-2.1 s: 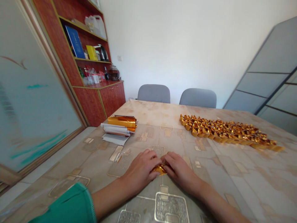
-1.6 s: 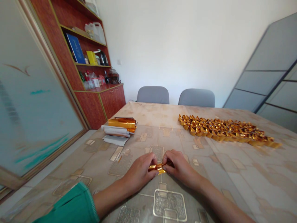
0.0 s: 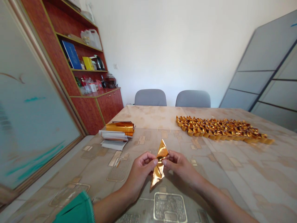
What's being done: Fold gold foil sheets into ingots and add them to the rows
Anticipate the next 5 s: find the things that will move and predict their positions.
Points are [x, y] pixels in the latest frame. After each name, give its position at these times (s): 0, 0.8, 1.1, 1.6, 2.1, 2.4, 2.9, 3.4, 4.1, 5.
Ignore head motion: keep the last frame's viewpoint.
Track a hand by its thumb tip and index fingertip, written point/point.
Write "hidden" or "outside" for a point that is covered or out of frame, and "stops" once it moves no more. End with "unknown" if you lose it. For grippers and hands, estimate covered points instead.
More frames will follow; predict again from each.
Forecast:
folded gold foil piece: [160, 164] [160, 159] [154, 151] [150, 148] [160, 162] [159, 160] [157, 153] [158, 154] [158, 156] [154, 153]
left hand: [160, 160]/[157, 164] [160, 156]/[157, 158] [154, 150]/[151, 154] [151, 147]/[148, 149] [159, 157]/[157, 159] [161, 158]/[157, 160] [160, 157]/[157, 160] [162, 159]/[160, 161] [162, 160]/[160, 163] [159, 158]/[158, 157]
right hand: [163, 161]/[163, 162] [163, 162]/[170, 169] [163, 161]/[166, 168] [167, 158]/[162, 154] [166, 171]/[158, 167] [165, 173]/[161, 172] [161, 157]/[166, 163] [163, 157]/[168, 164] [160, 162]/[166, 167] [161, 160]/[166, 161]

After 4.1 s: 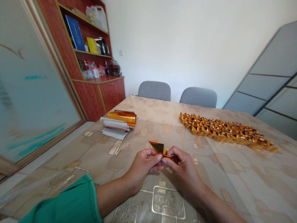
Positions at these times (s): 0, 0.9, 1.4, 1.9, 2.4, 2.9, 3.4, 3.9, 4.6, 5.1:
folded gold foil piece: [161, 151] [157, 147] [158, 148] [159, 149] [157, 148] [158, 149] [166, 153] [165, 158] [164, 159] [163, 152]
left hand: [165, 155]/[162, 157] [163, 153]/[161, 151] [163, 153]/[161, 152] [164, 154]/[161, 154] [162, 152]/[159, 152] [162, 153]/[159, 153] [165, 155]/[162, 158] [162, 153]/[158, 154] [161, 153]/[158, 153] [163, 153]/[156, 155]
right hand: [163, 157]/[169, 163] [164, 155]/[168, 156] [165, 155]/[169, 159] [164, 156]/[168, 161] [168, 152]/[170, 159] [171, 153]/[167, 149] [167, 156]/[168, 162] [170, 153]/[165, 153] [166, 171]/[158, 168] [166, 158]/[169, 162]

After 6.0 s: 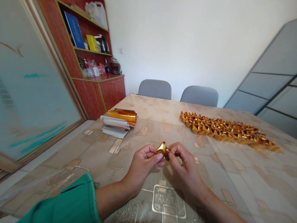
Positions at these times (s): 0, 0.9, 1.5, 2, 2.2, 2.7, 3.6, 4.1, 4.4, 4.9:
right hand: [170, 153]/[171, 160] [165, 158]/[167, 162] [165, 155]/[171, 158] [166, 154]/[169, 159] [167, 157]/[169, 152] [167, 154]/[169, 161] [167, 153]/[168, 161] [167, 153]/[168, 161] [169, 150]/[167, 159] [170, 150]/[168, 153]

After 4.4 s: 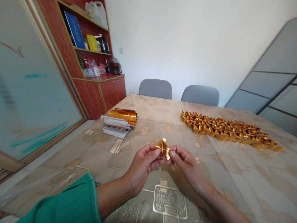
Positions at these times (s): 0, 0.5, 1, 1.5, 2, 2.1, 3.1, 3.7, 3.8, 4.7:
left hand: [162, 150]/[160, 151] [162, 150]/[160, 151] [160, 147]/[157, 150] [158, 146]/[155, 146] [166, 155]/[166, 153] [165, 153]/[165, 151] [163, 150]/[161, 150] [161, 148]/[161, 151] [161, 148]/[161, 150] [161, 148]/[158, 148]
right hand: [170, 150]/[168, 159] [171, 150]/[169, 153] [172, 150]/[167, 151] [175, 153]/[176, 158] [172, 149]/[172, 155] [171, 150]/[171, 157] [172, 156]/[169, 152] [173, 155]/[168, 155] [174, 155]/[171, 158] [175, 149]/[171, 154]

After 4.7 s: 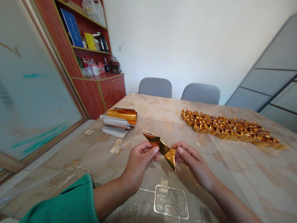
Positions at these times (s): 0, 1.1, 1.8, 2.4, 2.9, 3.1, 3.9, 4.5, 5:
left hand: [161, 147]/[158, 147] [162, 148]/[157, 147] [165, 152]/[162, 152] [163, 150]/[166, 152] [167, 155]/[169, 158] [166, 153]/[166, 153] [166, 155]/[166, 153] [164, 151]/[155, 148] [161, 152]/[165, 150]
right hand: [176, 149]/[171, 153] [170, 161]/[166, 158] [169, 155]/[172, 161] [169, 153]/[170, 157] [166, 155]/[170, 160] [166, 156]/[171, 156] [164, 155]/[170, 161] [167, 155]/[172, 162] [171, 152]/[174, 160]

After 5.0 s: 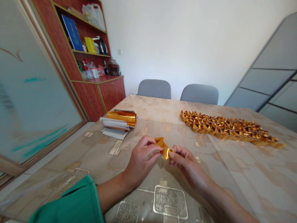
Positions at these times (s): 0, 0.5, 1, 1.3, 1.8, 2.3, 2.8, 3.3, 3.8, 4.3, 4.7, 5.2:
folded gold foil piece: [163, 147] [158, 150] [161, 154] [162, 151] stops
left hand: [160, 152]/[163, 151] [157, 145]/[154, 145] [162, 152]/[158, 152] [163, 155]/[159, 155] [166, 158]/[161, 153] [167, 158]/[161, 158] [166, 157]/[160, 155] [165, 156]/[159, 154] [164, 155]/[159, 154] [165, 156]/[159, 155] [164, 156]/[158, 156] [164, 155]/[158, 154]
right hand: [169, 153]/[173, 160] [170, 154]/[167, 143] [166, 162]/[162, 162] [165, 162]/[167, 163] [167, 157]/[171, 160] [168, 157]/[172, 161] [167, 155]/[171, 157] [167, 155]/[171, 157] [169, 155]/[167, 153] [167, 155]/[171, 159] [166, 157]/[171, 161] [165, 157]/[170, 156]

